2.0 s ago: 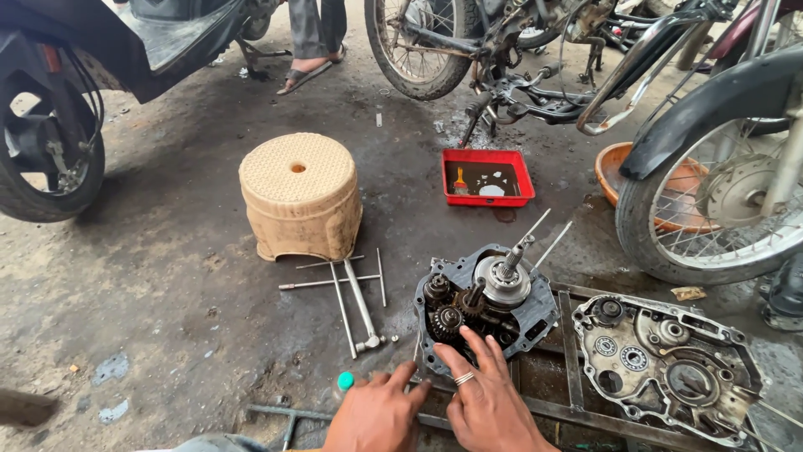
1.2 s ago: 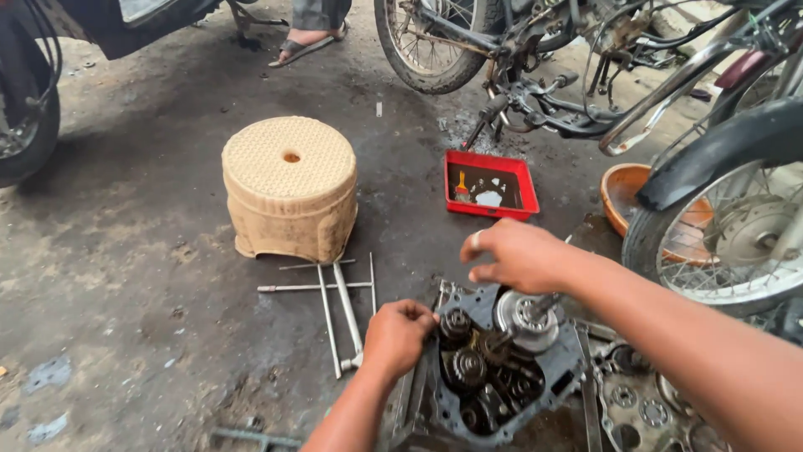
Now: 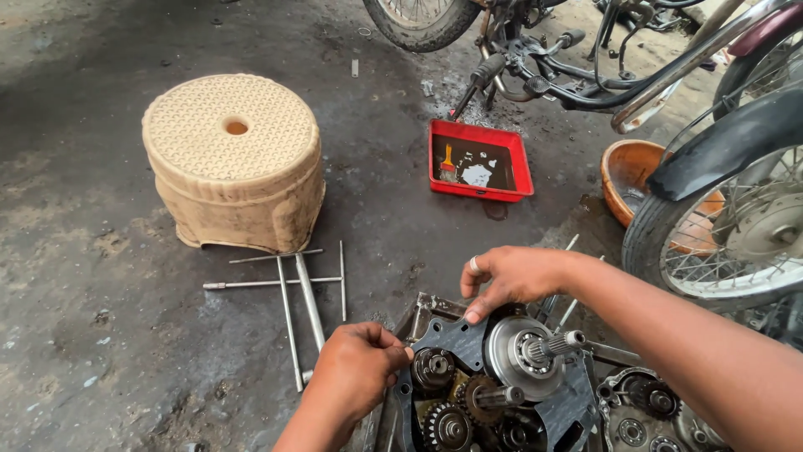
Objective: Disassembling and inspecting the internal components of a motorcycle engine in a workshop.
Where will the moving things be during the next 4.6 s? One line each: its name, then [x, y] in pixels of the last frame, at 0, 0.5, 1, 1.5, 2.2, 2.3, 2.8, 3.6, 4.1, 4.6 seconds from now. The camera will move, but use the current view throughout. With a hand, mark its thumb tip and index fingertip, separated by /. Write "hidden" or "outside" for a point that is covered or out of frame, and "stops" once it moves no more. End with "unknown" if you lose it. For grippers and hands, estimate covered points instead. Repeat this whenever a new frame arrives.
blue-grey crankcase gasket: [492, 387] [490, 382] [494, 383] [490, 381] [489, 374] [489, 375] [491, 376] [488, 379] [513, 374] [527, 360]
left hand: [409, 354]/[403, 361] [437, 321]/[408, 325] [441, 344]/[415, 323] [441, 341]/[413, 318] [439, 339]/[413, 314] [441, 339]/[413, 315] [438, 340]/[412, 320] [432, 339]/[411, 326] [524, 295]/[526, 278] [542, 312]/[540, 309]
right hand: [473, 323]/[472, 300] [471, 335]/[465, 289] [471, 362]/[445, 286] [482, 366]/[419, 289] [494, 282]/[473, 256] [481, 301]/[466, 273] [490, 260]/[483, 257] [517, 304]/[512, 294] [557, 324]/[554, 312] [561, 327]/[563, 314]

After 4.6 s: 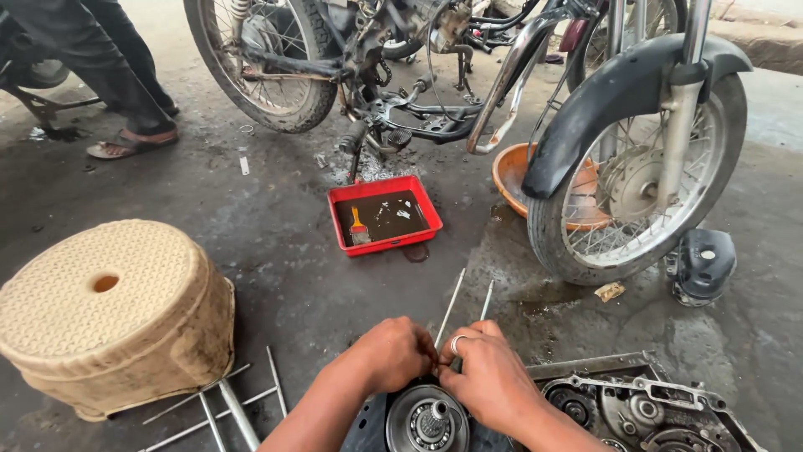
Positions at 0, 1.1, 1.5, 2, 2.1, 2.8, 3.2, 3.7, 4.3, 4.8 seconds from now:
blue-grey crankcase gasket: [424, 424] [425, 420] [429, 424] [412, 430] [410, 431] [408, 436] [409, 439] [416, 440] [418, 450] [419, 451]
left hand: [429, 365]/[431, 360] [434, 370]/[431, 365] [437, 361]/[433, 355] [391, 365]/[389, 364] [391, 366]/[389, 366] [390, 367]/[385, 365] [393, 371]/[385, 369] [401, 360]/[393, 354] [452, 369]/[442, 353] [453, 356]/[456, 347]
right hand: [445, 376]/[446, 361] [444, 376]/[450, 366] [452, 380]/[450, 359] [425, 369]/[419, 356] [419, 375]/[411, 358] [414, 353]/[412, 347] [402, 368]/[410, 361] [477, 376]/[476, 366] [465, 399]/[477, 400] [463, 397]/[473, 391]

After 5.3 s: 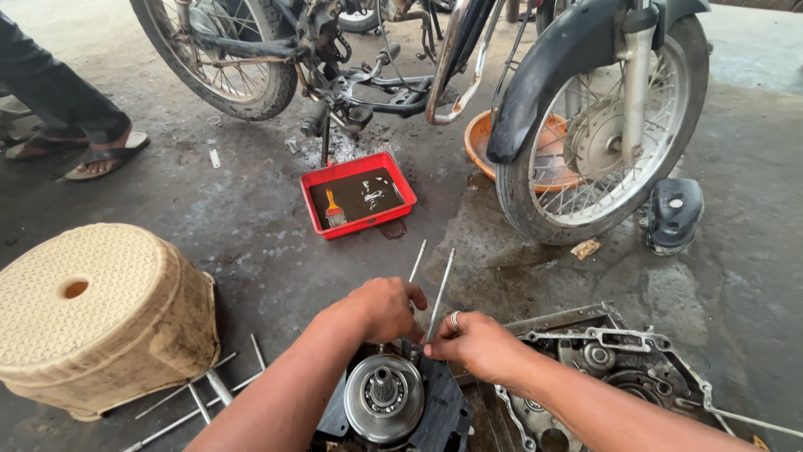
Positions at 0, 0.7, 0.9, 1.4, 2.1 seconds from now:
blue-grey crankcase gasket: [391, 412] [393, 415] [392, 417] [371, 446] [364, 423]
left hand: [421, 345]/[420, 309] [421, 354]/[425, 312] [420, 354]/[424, 312] [325, 327]/[316, 295] outside
right hand: [429, 351]/[438, 354] [444, 361]/[447, 362] [443, 355]/[446, 360] [476, 377]/[451, 354] outside/[447, 416]

